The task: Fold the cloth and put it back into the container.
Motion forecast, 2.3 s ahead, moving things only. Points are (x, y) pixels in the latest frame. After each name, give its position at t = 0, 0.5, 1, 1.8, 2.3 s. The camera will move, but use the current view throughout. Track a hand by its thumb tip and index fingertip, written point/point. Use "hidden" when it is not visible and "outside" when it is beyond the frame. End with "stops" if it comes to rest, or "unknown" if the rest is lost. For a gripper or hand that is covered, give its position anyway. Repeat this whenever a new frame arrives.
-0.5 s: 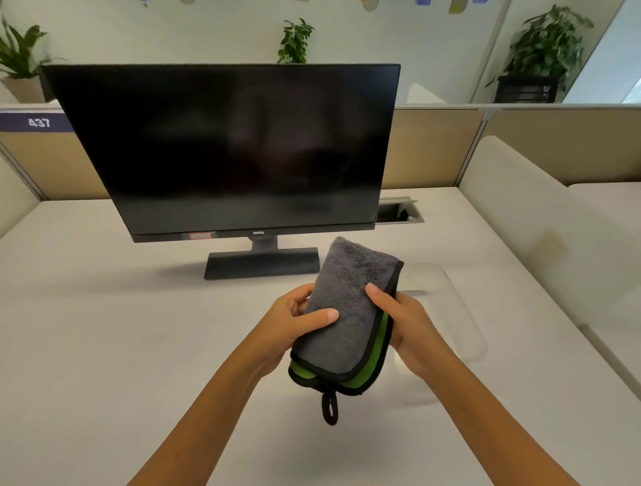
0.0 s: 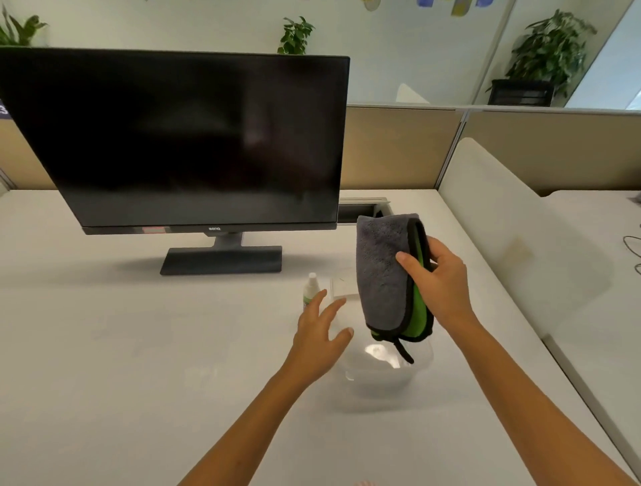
gray and green cloth: (393, 278) (380, 315) (385, 323) stops
left hand: (353, 324)/(344, 296) (346, 332)/(338, 302) (347, 333)/(338, 303) (352, 333)/(341, 301) (367, 367)/(348, 321)
right hand: (399, 252)/(405, 236) (373, 284)/(379, 284) (371, 301)/(366, 270) (362, 300)/(369, 298) (306, 275)/(308, 267)

